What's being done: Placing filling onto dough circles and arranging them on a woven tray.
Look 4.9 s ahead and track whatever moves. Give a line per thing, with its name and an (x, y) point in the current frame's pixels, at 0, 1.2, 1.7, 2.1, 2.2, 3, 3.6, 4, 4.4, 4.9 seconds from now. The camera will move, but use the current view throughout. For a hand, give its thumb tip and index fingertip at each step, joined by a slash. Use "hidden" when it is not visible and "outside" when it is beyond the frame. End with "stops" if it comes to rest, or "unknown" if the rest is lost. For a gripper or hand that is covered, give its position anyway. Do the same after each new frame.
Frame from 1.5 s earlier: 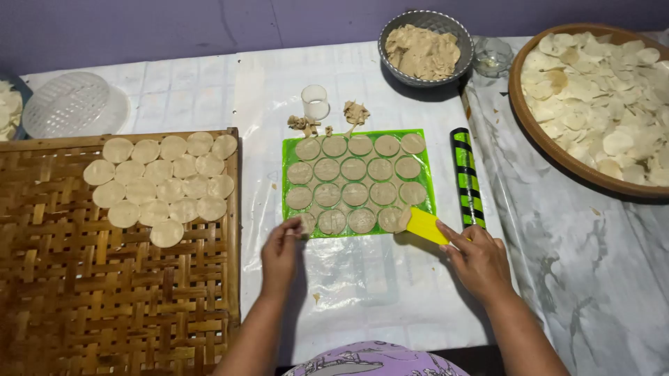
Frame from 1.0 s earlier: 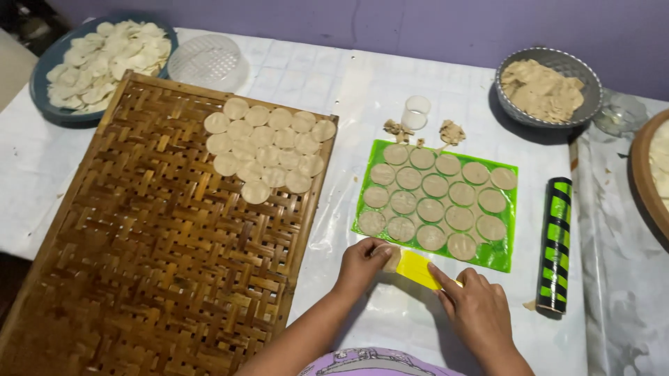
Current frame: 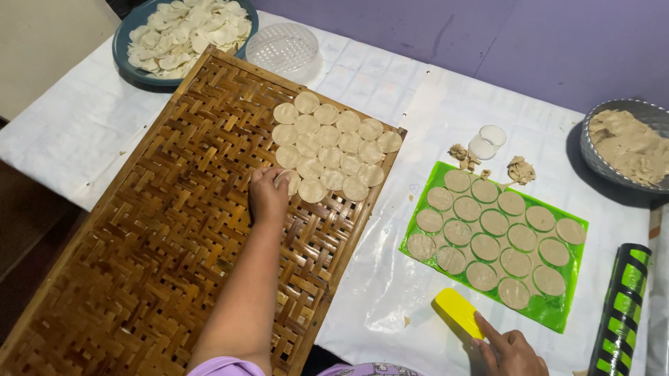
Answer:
yellow plastic spatula: (468, 319) (580, 344) (584, 334) (596, 327) (598, 325) (585, 317) (520, 305) (467, 297) (482, 302) (484, 313)
thin dough circle: (549, 281) (549, 281) (549, 281) (549, 281) (549, 281) (549, 281) (475, 284) (431, 264) (272, 191) (273, 169)
left hand: (285, 180)/(284, 177) (277, 166)/(276, 168) (280, 175)/(282, 168) (391, 247)/(393, 234) (408, 271)/(414, 257) (423, 304)/(432, 297) (447, 262)/(467, 286) (431, 266)/(431, 263) (271, 192)/(275, 181) (265, 164)/(270, 162)
right hand: (480, 345)/(479, 318) (576, 359)/(591, 349) (581, 347)/(597, 339) (582, 339)/(590, 329) (584, 336)/(593, 327) (579, 328)/(585, 320) (514, 324)/(511, 303) (470, 312)/(469, 298) (483, 322)/(482, 306) (486, 333)/(484, 317)

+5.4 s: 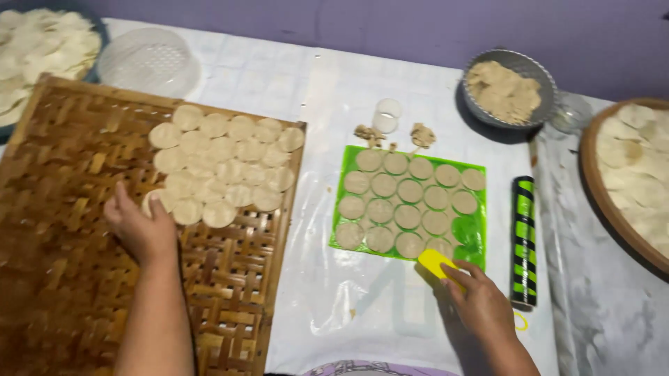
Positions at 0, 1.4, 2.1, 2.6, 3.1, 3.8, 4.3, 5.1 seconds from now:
yellow plastic spatula: (444, 270) (417, 251) (397, 253) (415, 262) (431, 262) (493, 204) (493, 190) (377, 253)
thin dough circle: (464, 202) (376, 241) (162, 209) (156, 180) (147, 185) (151, 181) stops
thin dough circle: (474, 179) (474, 179) (474, 179) (474, 179) (474, 179) (474, 179) (468, 175) (295, 238)
left hand: (153, 200)/(121, 185) (346, 227)/(377, 242) (158, 210)/(163, 202) (141, 181)/(143, 175) (143, 186)/(106, 173) (318, 257)/(312, 233) (354, 240)/(362, 230) (287, 240)/(287, 226)
right hand: (448, 286)/(444, 271) (417, 268)/(409, 249) (400, 269)/(396, 257) (421, 278)/(416, 264) (435, 278)/(433, 264) (493, 212)/(497, 211) (489, 204)/(490, 192) (383, 269)/(377, 256)

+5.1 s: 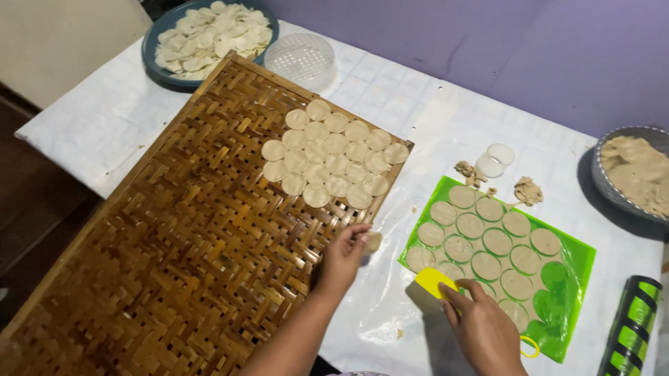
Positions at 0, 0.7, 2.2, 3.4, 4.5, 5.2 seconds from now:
yellow plastic spatula: (444, 288) (463, 309) (551, 293) (553, 314) (588, 259) (613, 271)
thin dough circle: (371, 242) (257, 165) stops
left hand: (365, 240)/(369, 228) (244, 167)/(245, 141) (400, 298)/(412, 278) stops
right hand: (446, 306)/(443, 292) (466, 326)/(466, 312) (551, 303)/(554, 300) (551, 330)/(554, 320) (579, 265)/(596, 257) (616, 285)/(619, 289)

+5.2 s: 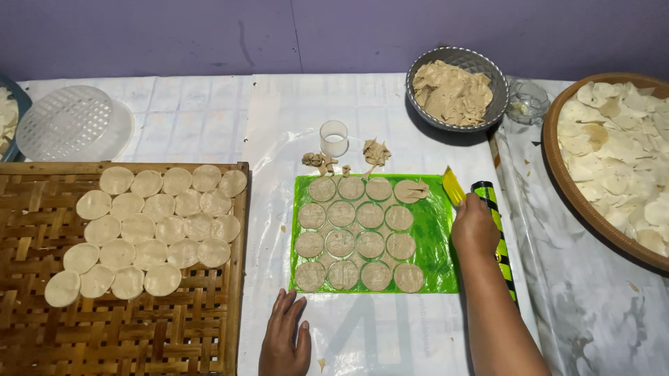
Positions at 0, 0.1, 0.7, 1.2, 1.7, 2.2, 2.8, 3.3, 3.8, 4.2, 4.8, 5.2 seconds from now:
yellow plastic spatula: (457, 193) (444, 199) (457, 205) (387, 156) (447, 189) (394, 148) (381, 171) (448, 210) (433, 208) (377, 235) (344, 278) (343, 263)
thin dough circle: (409, 191) (409, 191) (409, 191) (409, 191) (409, 191) (409, 191) (409, 191) (409, 191) (407, 192) (346, 227) (300, 280) (309, 293)
small dough scrap: (422, 188) (422, 188) (432, 183) (407, 161) stops
left hand: (306, 328)/(305, 303) (306, 329)/(305, 304) (307, 328)/(305, 302) (307, 327)/(306, 302) (307, 326)/(305, 301) (306, 327)/(304, 302) (305, 325)/(303, 302) (306, 328)/(305, 303) (302, 331)/(302, 306) (281, 277)/(298, 264) (287, 281)/(289, 273) (299, 295)/(303, 284)
right hand: (463, 204)/(466, 205) (454, 210)/(454, 212) (463, 213)/(468, 217) (389, 174)/(383, 154) (437, 205)/(447, 187) (391, 163)/(393, 147) (387, 173)/(393, 188) (447, 219)/(453, 210) (432, 220)/(434, 206) (383, 256)/(375, 234) (360, 298)/(350, 262) (327, 295)/(332, 288)

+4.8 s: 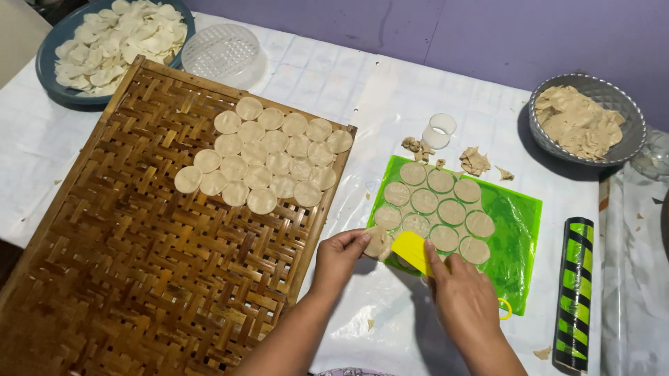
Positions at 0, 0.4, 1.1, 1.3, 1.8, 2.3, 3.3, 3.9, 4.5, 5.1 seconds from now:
yellow plastic spatula: (420, 257) (426, 242) (420, 246) (436, 233) (480, 151) (483, 164) (529, 278) (510, 291) (499, 274) (399, 288)
thin dough circle: (377, 243) (384, 256) (381, 263) (360, 260) (285, 240) (176, 176) (181, 156) stops
thin dough circle: (475, 250) (475, 250) (475, 250) (475, 250) (475, 250) (475, 250) (475, 250) (475, 250) (480, 255) (367, 271)
left hand: (366, 240)/(368, 234) (376, 254)/(380, 248) (370, 253)/(379, 256) (353, 253)/(355, 253) (280, 254)/(283, 239) (163, 186)/(163, 174) (183, 165)/(161, 139) (360, 288)/(365, 267) (351, 280)/(356, 261) (362, 271)/(361, 262)
right hand: (430, 281)/(431, 244) (401, 264)/(407, 261) (402, 264)/(402, 268) (416, 252)/(418, 253) (475, 163)/(482, 161) (483, 182)/(490, 168) (514, 294)/(539, 272) (507, 307)/(515, 294) (492, 290)/(499, 275) (403, 308)/(402, 287)

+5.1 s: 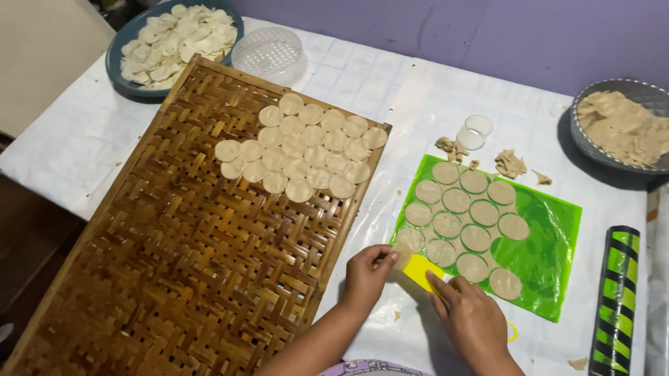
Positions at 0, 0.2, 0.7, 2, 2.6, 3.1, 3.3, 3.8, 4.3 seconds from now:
yellow plastic spatula: (431, 278) (428, 279) (436, 284) (441, 289) (537, 265) (532, 239) (468, 252) (420, 264) (433, 278)
thin dough circle: (402, 256) (353, 230) (322, 197) stops
thin dough circle: (513, 227) (513, 227) (513, 227) (513, 227) (513, 227) (511, 217) (436, 236) (361, 233) (297, 207)
left hand: (394, 259)/(394, 251) (349, 236)/(353, 233) (313, 198)/(315, 194) (307, 204)/(304, 194) (287, 210)/(292, 211) (368, 231)/(374, 222) (396, 230)/(415, 245) (360, 236)/(361, 234) (285, 205)/(287, 199)
right hand: (434, 298)/(433, 277) (432, 299)/(431, 279) (439, 303)/(440, 286) (443, 308)/(443, 289) (529, 276)/(533, 267) (527, 254)/(533, 242) (471, 276)/(468, 253) (425, 284)/(423, 265) (436, 297)/(436, 279)

